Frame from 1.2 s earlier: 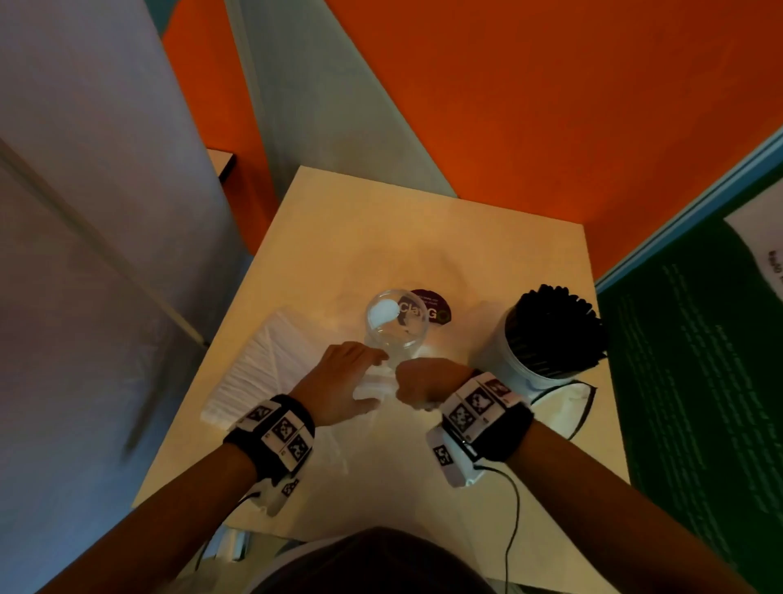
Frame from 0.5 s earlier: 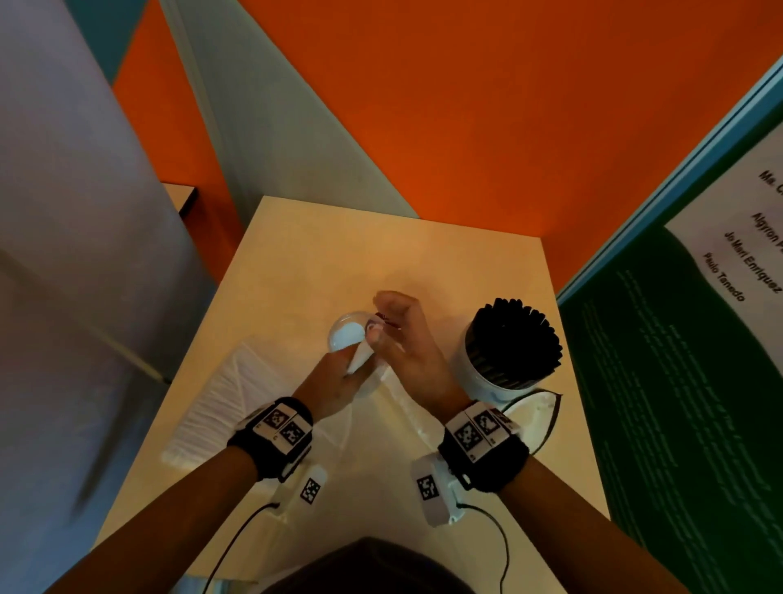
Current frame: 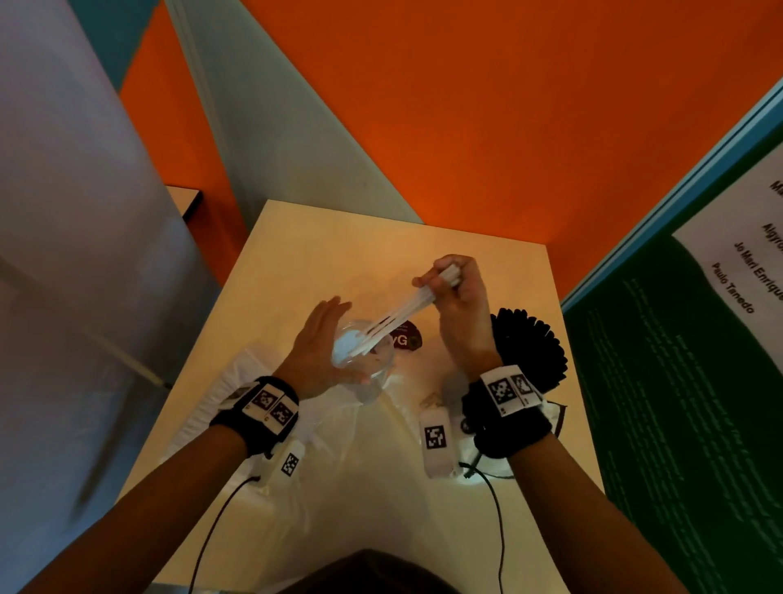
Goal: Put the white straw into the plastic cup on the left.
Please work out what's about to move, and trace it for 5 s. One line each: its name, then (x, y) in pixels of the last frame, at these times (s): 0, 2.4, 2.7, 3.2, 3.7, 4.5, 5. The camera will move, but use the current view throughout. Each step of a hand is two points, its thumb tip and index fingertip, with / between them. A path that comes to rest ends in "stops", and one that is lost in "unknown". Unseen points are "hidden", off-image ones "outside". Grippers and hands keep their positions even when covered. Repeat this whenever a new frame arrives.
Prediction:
bunch of white straws: (401, 314) (371, 342) stops
bunch of white straws: hidden hidden (340, 438) (382, 446) (376, 441) (401, 393) (398, 364)
left hand: (370, 378)/(351, 305) (368, 372)/(365, 316) (368, 371)/(361, 316) (387, 453)/(382, 376) (357, 442)/(362, 424) (412, 400)/(416, 376) (400, 387)/(409, 366)
right hand: (431, 280)/(435, 270) (304, 425)/(297, 431) (341, 449)/(337, 450) (393, 450)/(390, 465) (397, 448)/(398, 462) (400, 332)/(374, 365) (383, 373)/(383, 358)

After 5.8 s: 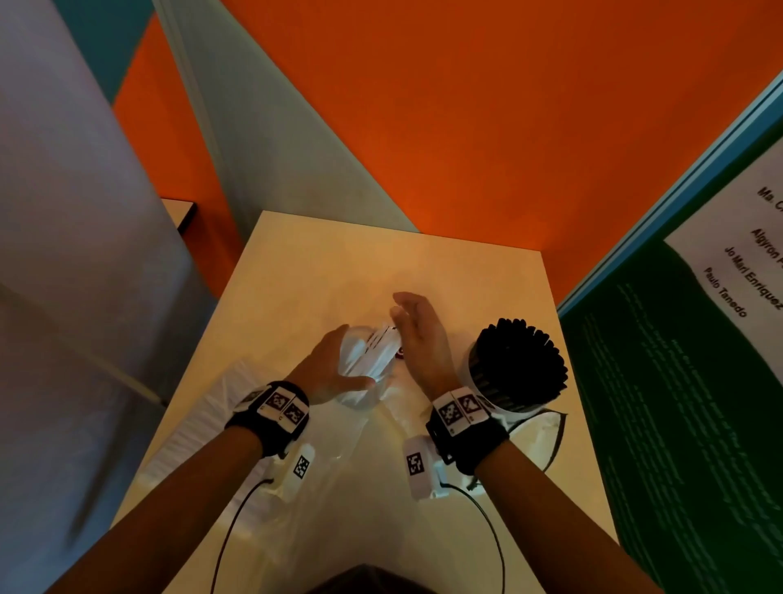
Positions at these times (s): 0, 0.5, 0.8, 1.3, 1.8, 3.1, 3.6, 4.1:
clear plastic bag of white straws: (220, 423) (220, 423) (220, 423) (220, 423) (235, 431) (285, 440) (288, 436) (283, 424)
bunch of white straws: hidden hidden hidden hidden hidden (357, 452) (410, 465) (444, 412)
left hand: (378, 382)/(357, 320) (367, 381)/(362, 327) (377, 382)/(352, 323) (354, 456)/(325, 408) (306, 454)/(309, 444) (352, 468)/(352, 448) (411, 493)/(419, 428) (428, 426)/(430, 436)
right hand: (394, 309)/(396, 294) (347, 349)/(340, 338) (367, 333)/(369, 317) (403, 353)/(399, 354) (389, 406)/(393, 408) (355, 465)/(352, 461) (436, 474)/(443, 487) (491, 333)/(447, 347)

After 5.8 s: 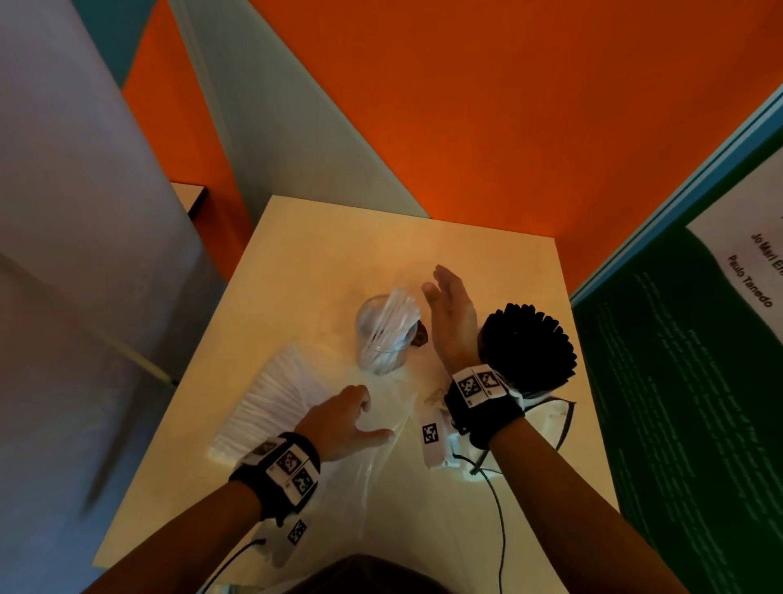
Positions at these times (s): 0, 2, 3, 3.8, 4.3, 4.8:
clear plastic bag of white straws: (288, 402) (296, 400) (329, 384) stops
bunch of white straws: hidden hidden (431, 411) (418, 327) (433, 270) hidden
left hand: (391, 434)/(365, 412) (362, 431)/(359, 422) (436, 424)/(438, 405) (420, 356)/(433, 349) (397, 354)/(368, 283) (395, 351)/(373, 292)
right hand: (427, 288)/(436, 271) (353, 440)/(349, 456) (434, 412)/(465, 432) (410, 318)/(412, 300) (432, 258)/(439, 238) (363, 307)/(399, 272)

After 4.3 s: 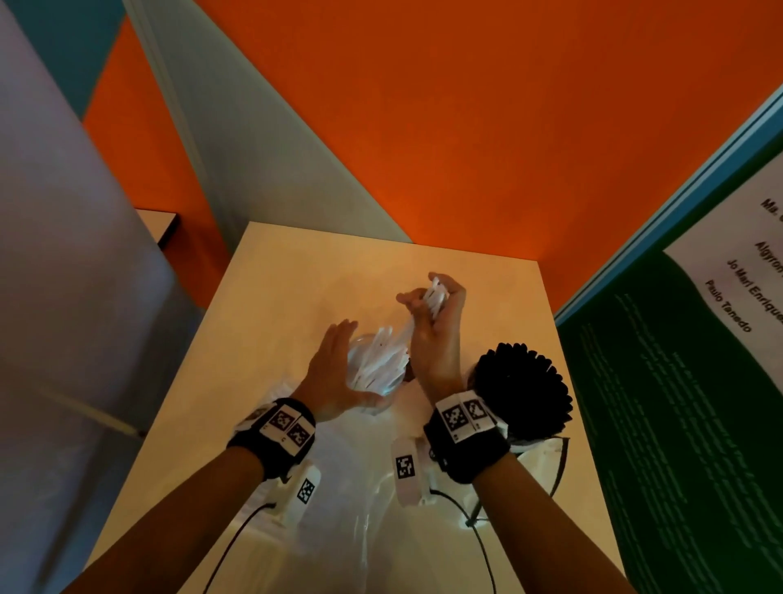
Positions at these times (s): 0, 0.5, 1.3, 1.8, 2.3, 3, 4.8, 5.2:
clear plastic cup: (374, 372) (367, 367) (357, 364) (359, 363) (363, 364) (373, 370) stops
clear plastic bag of white straws: (324, 447) (324, 447) (324, 447) (324, 447) (324, 447) (324, 447) (324, 447) (297, 455)
left hand: (386, 400)/(352, 322) (383, 396)/(358, 331) (378, 393)/(359, 335) (382, 393)/(360, 332) (381, 395)/(373, 334) (380, 391)/(356, 336) (389, 418)/(357, 348) (437, 491)/(435, 426)
right hand: (421, 301)/(427, 281) (348, 352)/(385, 311) (367, 334)/(360, 329) (370, 331)/(365, 330) (377, 326)/(367, 322) (391, 511)/(375, 513) (396, 481)/(389, 486) (473, 459)/(469, 463)

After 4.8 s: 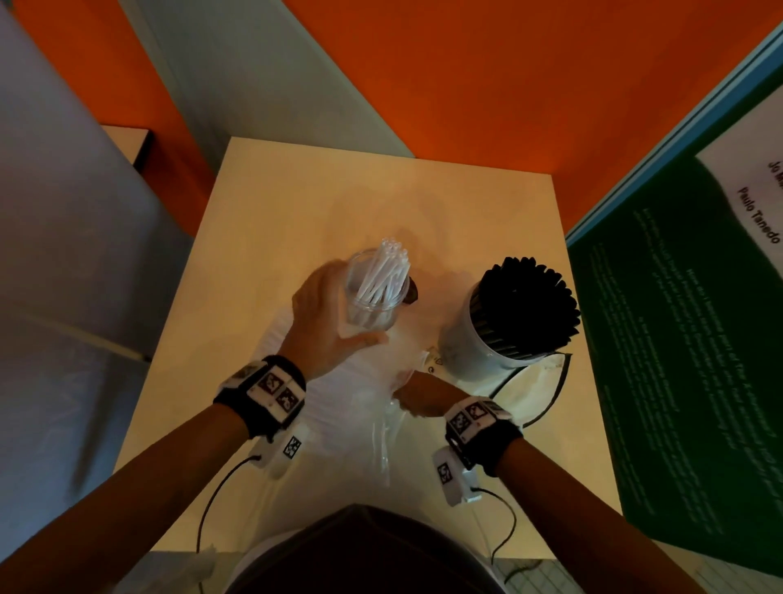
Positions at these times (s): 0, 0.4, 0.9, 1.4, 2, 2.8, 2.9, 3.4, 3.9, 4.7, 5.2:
clear plastic bag of white straws: (333, 386) (296, 365) (280, 361) (280, 361) (280, 361) (303, 351) (302, 352) (296, 351) (294, 349) (288, 364) (288, 364)
bunch of white straws: hidden (439, 375) (450, 317) (412, 275) (382, 254) hidden hidden hidden hidden hidden hidden
bunch of white straws: hidden hidden hidden hidden hidden hidden hidden hidden hidden (469, 359) (472, 324)
left hand: (388, 336)/(352, 267) (437, 404)/(436, 343) (443, 332)/(450, 339) (420, 295)/(426, 282) (378, 342)/(355, 342) (387, 374)/(376, 379) (386, 376)/(375, 382) (389, 377)/(378, 380) (382, 379)/(377, 380) (452, 369)/(446, 374) (446, 351)/(450, 364)
right hand: (398, 396)/(391, 401) (473, 373)/(470, 377) (485, 226)/(447, 237) (399, 268)/(404, 236) (375, 239)/(375, 218) (370, 383)/(359, 395) (372, 395)/(378, 396) (383, 407)/(370, 409) (376, 395)/(370, 397) (454, 318)/(466, 336) (604, 193)/(519, 219)

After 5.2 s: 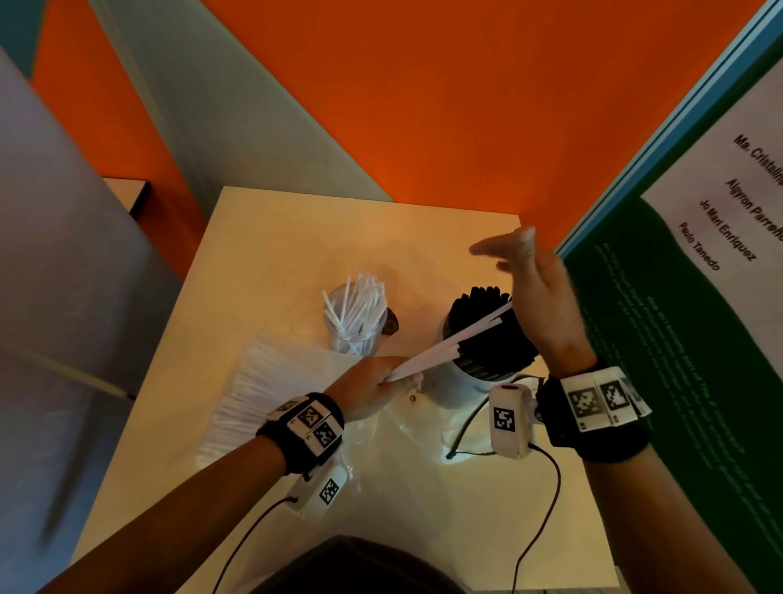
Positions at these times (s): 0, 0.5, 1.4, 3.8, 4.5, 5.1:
bunch of white straws: (443, 348) (413, 359) (374, 267) hidden hidden hidden
bunch of white straws: hidden hidden hidden (401, 378) (378, 328) (385, 263)
left hand: (420, 374)/(424, 386) (424, 361)/(428, 381) (358, 370)/(333, 355) (425, 386)/(420, 386) (390, 337)/(398, 353) (363, 342)/(312, 273)
right hand: (531, 228)/(471, 251) (414, 288)/(387, 301) (368, 251)/(365, 225) (407, 363)/(415, 364) (379, 270)/(378, 262) (377, 249)/(379, 228)

